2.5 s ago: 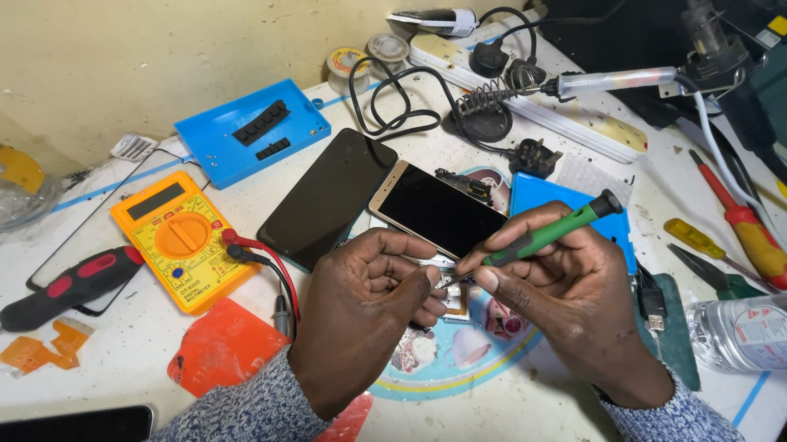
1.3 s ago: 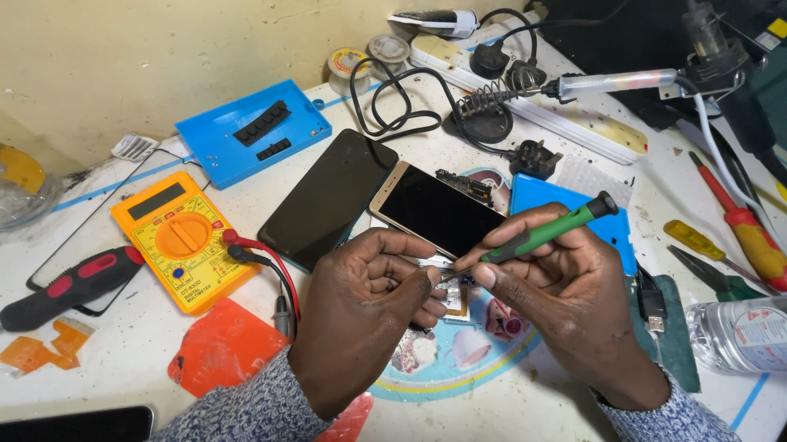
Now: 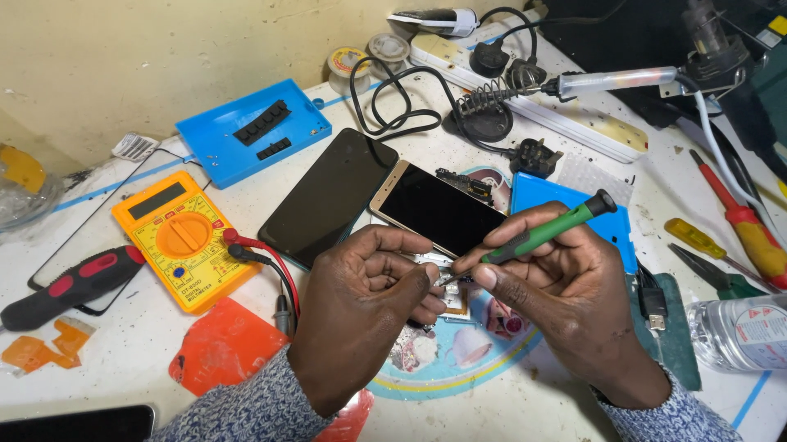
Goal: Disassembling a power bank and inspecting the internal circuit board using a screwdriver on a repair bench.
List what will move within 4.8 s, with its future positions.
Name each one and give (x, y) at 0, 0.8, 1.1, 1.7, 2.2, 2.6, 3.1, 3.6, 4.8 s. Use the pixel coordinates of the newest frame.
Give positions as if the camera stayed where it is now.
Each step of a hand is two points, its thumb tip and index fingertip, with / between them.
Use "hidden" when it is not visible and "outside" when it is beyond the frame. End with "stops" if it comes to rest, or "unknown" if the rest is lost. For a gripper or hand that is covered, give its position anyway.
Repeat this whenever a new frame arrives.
green precision screwdriver: (539, 236) (537, 237) (539, 236) (536, 236) (539, 231) (536, 231) (535, 231) (534, 232) (567, 283)

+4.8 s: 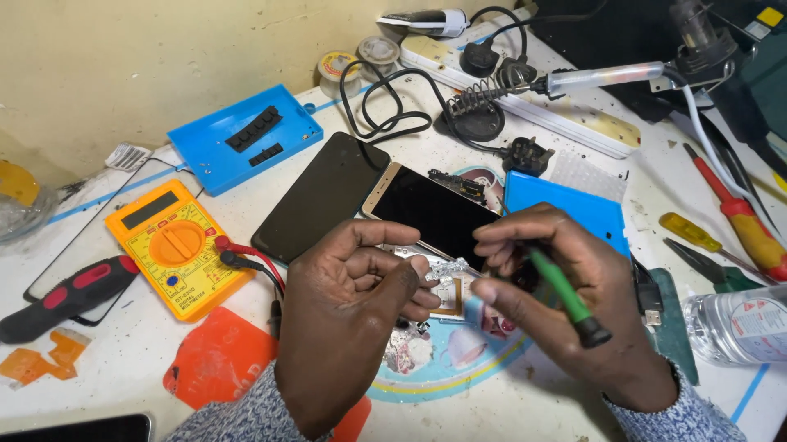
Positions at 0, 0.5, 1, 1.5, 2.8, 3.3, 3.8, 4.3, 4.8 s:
green precision screwdriver: (556, 281) (563, 305) (619, 316) (635, 325) (646, 320) (649, 323) (676, 278) (694, 266) (665, 267)
small circuit board: (448, 269) (473, 290) (517, 329) (544, 354) (533, 326) (535, 329) (510, 318) (484, 297) (486, 295)
left hand: (422, 262)/(421, 243) (445, 277)/(440, 266) (494, 317)/(483, 296) (531, 379)/(519, 308) (559, 383)/(506, 246) (545, 382)/(513, 262) (516, 394)/(492, 256) (495, 354)/(462, 239) (501, 362)/(462, 241)
right hand: (482, 283)/(488, 234) (476, 313)/(478, 269) (534, 338)/(515, 293) (567, 352)/(522, 305) (557, 329)/(552, 303) (562, 334)/(554, 304) (603, 281)/(574, 225) (721, 269)/(612, 255) (644, 267)/(578, 264)

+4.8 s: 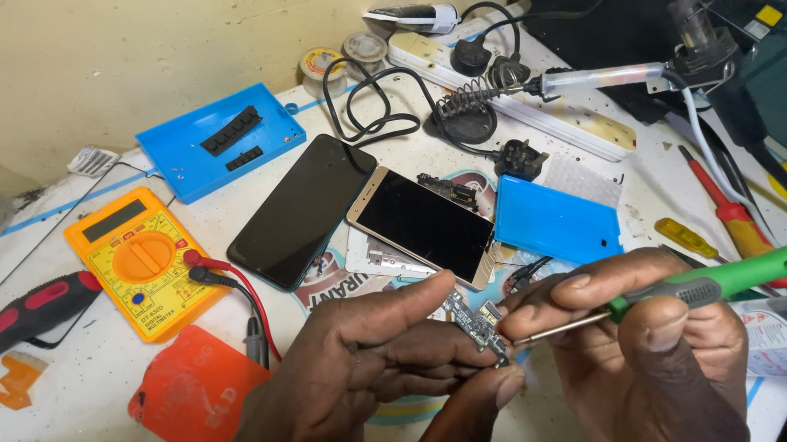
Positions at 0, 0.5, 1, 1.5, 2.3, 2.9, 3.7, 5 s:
green precision screwdriver: (674, 295) (676, 293) (674, 299) (674, 299) (668, 287) (475, 251) (501, 306) (481, 237)
small circuit board: (477, 324) (480, 327) (477, 327) (479, 325) (477, 323) (421, 260) (454, 289) (575, 426)
left hand: (494, 401)/(451, 262) (495, 405)/(451, 265) (488, 403)/(450, 260) (465, 413)/(449, 271) (503, 380)/(450, 271) (452, 307)/(398, 222) (496, 362)/(427, 237) outside/(550, 322)
right hand: (652, 296)/(577, 286) (651, 303)/(576, 293) (647, 308)/(575, 293) (647, 305)/(579, 293) (641, 292)/(576, 287) (480, 283)/(483, 254) (454, 312)/(459, 281) outside

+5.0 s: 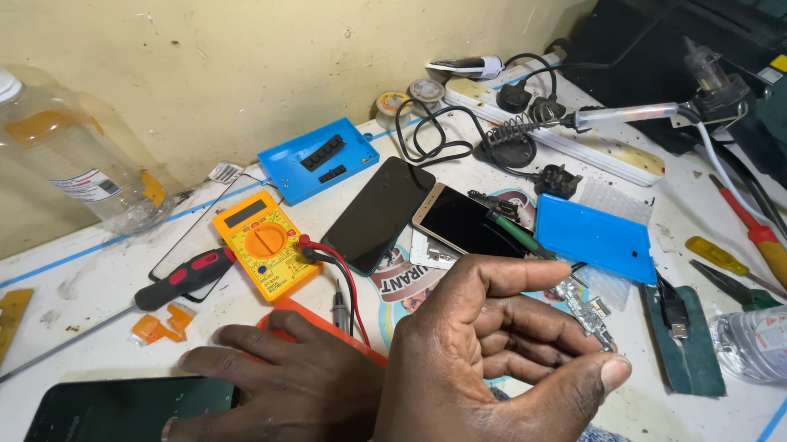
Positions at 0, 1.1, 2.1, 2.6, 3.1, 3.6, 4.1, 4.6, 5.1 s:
small circuit board: (585, 312) (595, 332) (603, 349) (602, 347) (550, 287) (505, 263) (518, 267) (524, 273) (524, 278)
left hand: (619, 358)/(572, 265) (618, 372)/(578, 283) (631, 388)/(584, 305) (631, 386)/(583, 303) (582, 327)/(531, 255) (530, 297)/(487, 237) (544, 305)/(499, 239) (531, 338)/(497, 244) (524, 352)/(501, 243)
right hand: (221, 434)/(174, 425) (218, 430)/(200, 396) (244, 424)/(212, 427) (258, 425)/(204, 425) (505, 348)/(441, 271) (581, 257)/(570, 246) (555, 276)/(547, 271) (567, 285)/(557, 275) (565, 286)/(558, 275)

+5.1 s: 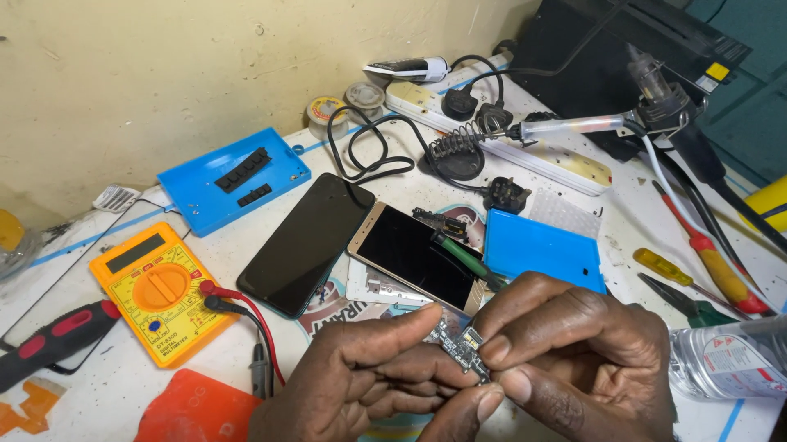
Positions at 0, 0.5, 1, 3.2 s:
small circuit board: (461, 347) (460, 345) (467, 347) (408, 297)
clear plastic water bottle: (735, 360) (735, 360) (735, 360) (745, 342)
left hand: (464, 438)/(435, 297) (473, 430)/(432, 310) (478, 423)/(442, 304) (430, 313)/(397, 266)
right hand: (507, 366)/(500, 348) (503, 368)/(498, 350) (509, 376)/(509, 353) (727, 316)/(748, 297)

